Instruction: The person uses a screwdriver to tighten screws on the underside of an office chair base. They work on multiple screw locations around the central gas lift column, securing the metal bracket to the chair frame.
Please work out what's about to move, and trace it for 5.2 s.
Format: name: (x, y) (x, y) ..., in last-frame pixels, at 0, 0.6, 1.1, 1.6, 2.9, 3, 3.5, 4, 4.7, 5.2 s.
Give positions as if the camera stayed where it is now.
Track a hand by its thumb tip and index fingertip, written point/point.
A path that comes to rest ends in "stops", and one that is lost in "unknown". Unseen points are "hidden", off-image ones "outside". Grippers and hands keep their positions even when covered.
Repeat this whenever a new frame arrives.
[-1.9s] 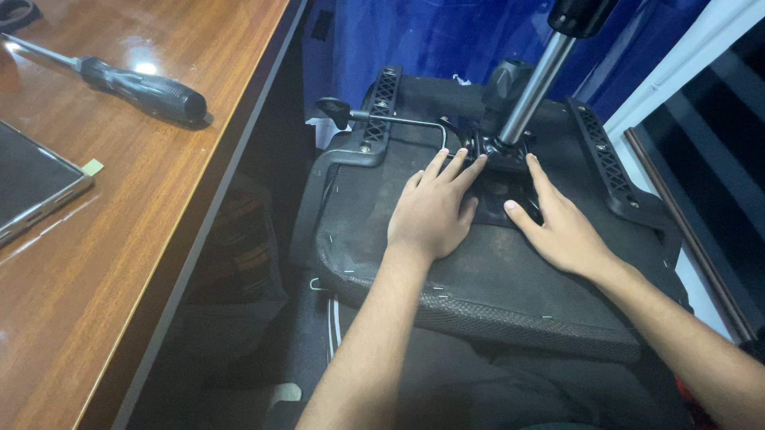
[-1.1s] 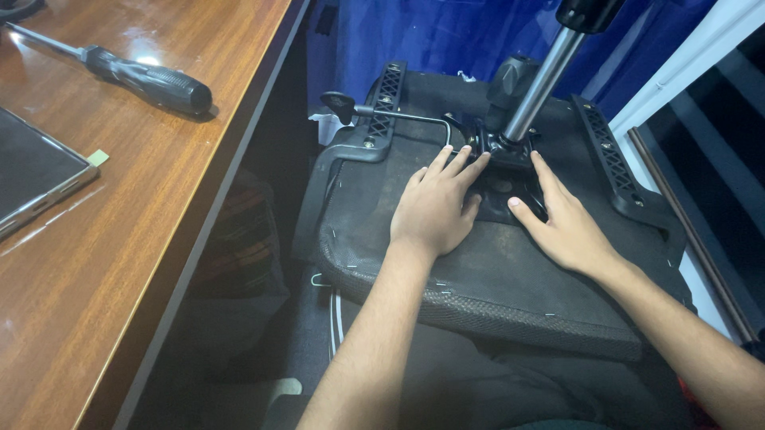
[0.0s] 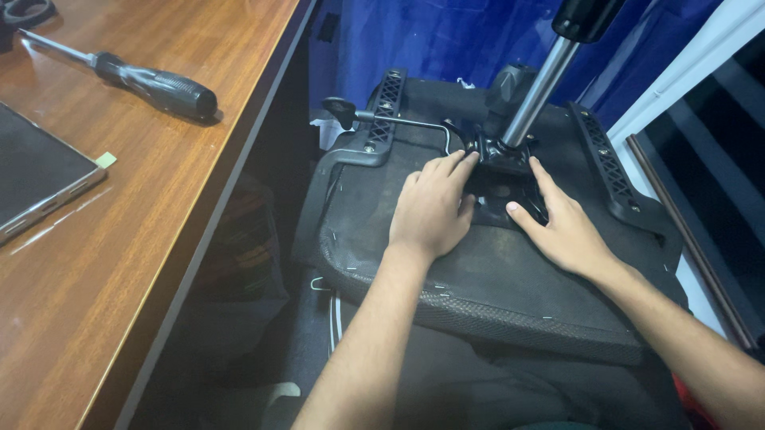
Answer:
black-handled screwdriver: (139, 79) (139, 79) (128, 61) (181, 77) (506, 150) (514, 152) (527, 164) (567, 185) (578, 187) (579, 187)
left hand: (468, 200)/(473, 152) (384, 93)/(380, 64) (215, 77)/(173, 47) (248, 115)/(260, 69) (522, 199)/(536, 185) (527, 201)/(540, 184) (551, 216)/(570, 194) (561, 217)/(540, 144) (467, 188)/(455, 130) (480, 184)/(462, 159)
right hand: (511, 208)/(535, 159) (511, 210)/(536, 154) (513, 210)/(537, 156) (510, 211)/(536, 155) (515, 222)/(558, 135) (513, 230)/(552, 142) (514, 222)/(543, 152) (539, 211)/(558, 158) (555, 196)/(566, 164) (558, 194)/(567, 165)

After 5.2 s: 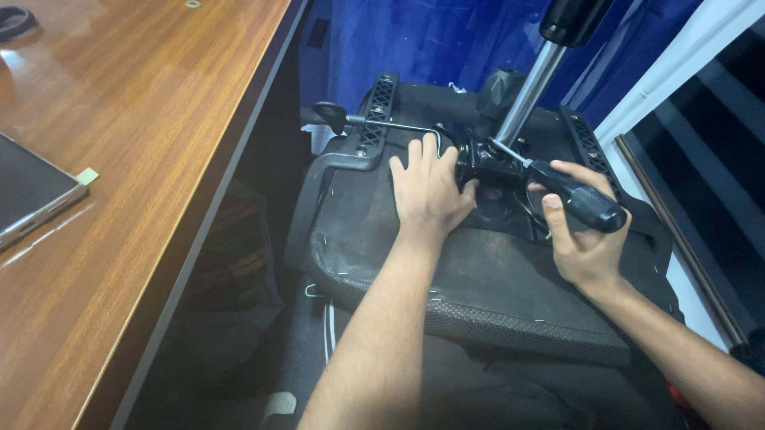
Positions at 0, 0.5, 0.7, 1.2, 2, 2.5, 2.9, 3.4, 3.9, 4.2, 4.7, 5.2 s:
black-handled screwdriver: (567, 189) (572, 188) (558, 194) (590, 177) (594, 174) (601, 183) (604, 171) (658, 175) (645, 193) (656, 199) (669, 186) (677, 178)
left hand: (470, 188)/(452, 164) (460, 186)/(455, 161) (464, 185)/(456, 161) (467, 181)/(454, 169) (461, 180)/(450, 163) (460, 182)/(448, 169) (457, 183)/(444, 170) (469, 195)/(459, 138) (512, 205)/(495, 198) (534, 228)/(530, 192) (540, 237)/(535, 212) (535, 235)/(532, 211)
right hand: (546, 196)/(555, 167) (553, 190)/(566, 171) (543, 200)/(557, 178) (606, 166)/(586, 174) (651, 150)/(597, 172) (656, 154)/(608, 180) (620, 159)/(608, 171) (707, 153)/(662, 168) (639, 174)/(625, 184) (660, 179)/(653, 190) (618, 198)/(688, 174) (629, 184)/(667, 166)

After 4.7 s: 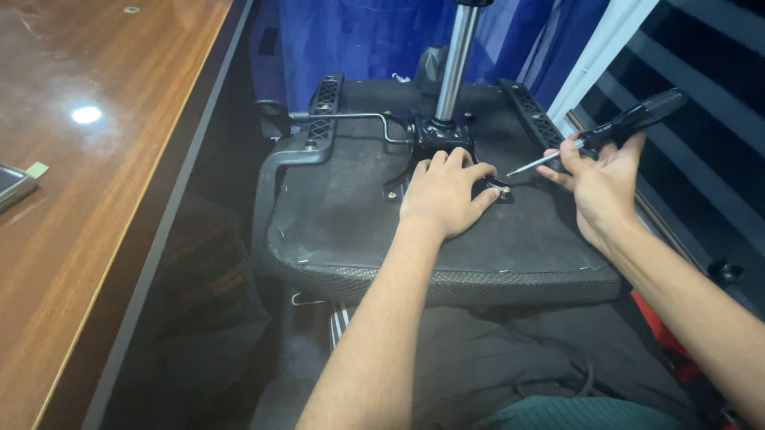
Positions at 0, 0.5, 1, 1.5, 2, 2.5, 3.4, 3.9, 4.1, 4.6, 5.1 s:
black-handled screwdriver: (610, 129) (615, 120) (612, 105) (595, 95) (590, 98) (582, 95) (576, 88) (576, 89) (585, 98) (571, 87) (604, 110)
right hand: (566, 148)/(626, 115) (573, 133)/(605, 111) (553, 139)/(600, 98) (535, 144)/(550, 109) (532, 150)/(537, 126) (524, 151)/(525, 152) (521, 155)/(517, 150) (515, 159)/(520, 154) (521, 155)/(519, 156) (513, 160)/(514, 161) (530, 161)/(522, 147)

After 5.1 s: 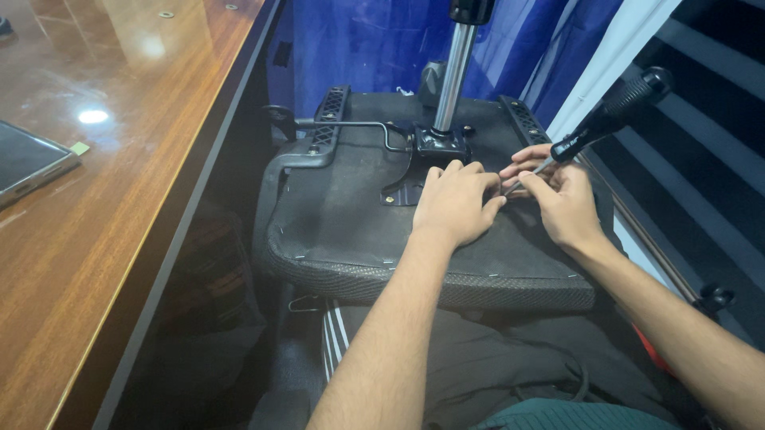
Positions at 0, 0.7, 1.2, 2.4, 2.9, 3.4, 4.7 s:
black-handled screwdriver: (594, 127) (569, 107) (576, 107) (575, 108) (567, 103) (567, 102) (557, 101)

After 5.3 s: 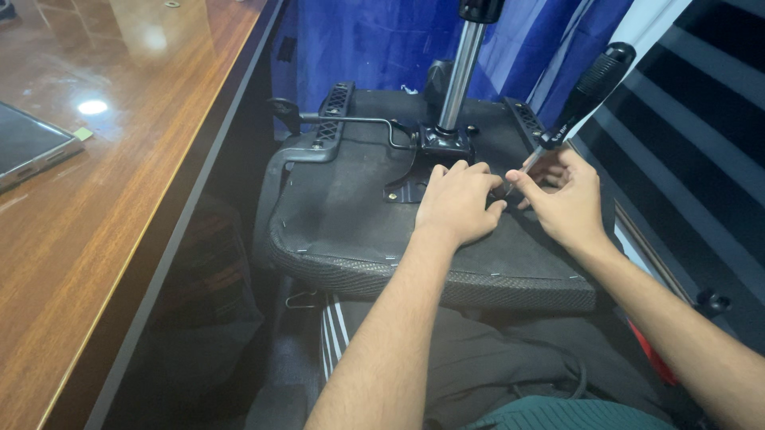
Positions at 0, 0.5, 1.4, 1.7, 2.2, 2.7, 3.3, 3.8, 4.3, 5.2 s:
black-handled screwdriver: (576, 107) (561, 104) (566, 106) (565, 105) (568, 107) (568, 108) (572, 112) (578, 112) (572, 111) (570, 107)
right hand: (511, 175)/(526, 164) (519, 172)/(521, 148) (512, 175)/(523, 160) (511, 175)/(520, 158) (511, 177)/(521, 163) (509, 178)/(520, 163) (509, 177)/(518, 172) (527, 169)/(520, 159) (517, 171)/(520, 167) (521, 173)/(521, 156)

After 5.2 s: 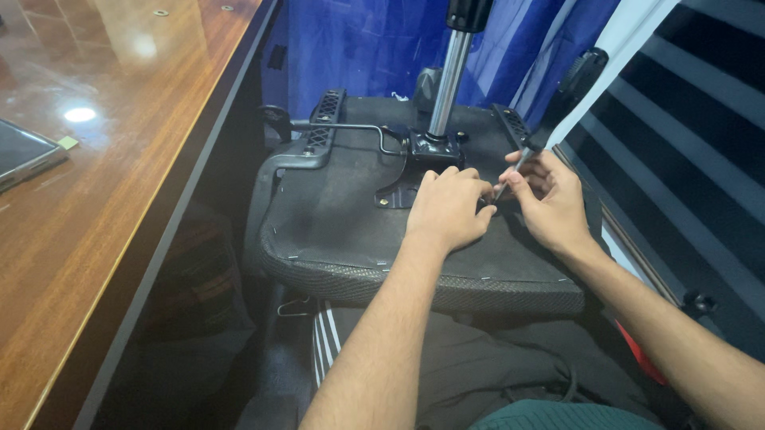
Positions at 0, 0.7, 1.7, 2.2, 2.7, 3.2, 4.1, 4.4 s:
black-handled screwdriver: (556, 112) (563, 118) (571, 120) (569, 122) (563, 118) (575, 123) (568, 116) (568, 117)
right hand: (510, 178)/(510, 161) (506, 175)/(510, 170) (520, 171)/(529, 136) (506, 176)/(518, 148) (510, 174)/(514, 154) (513, 170)/(518, 153) stops

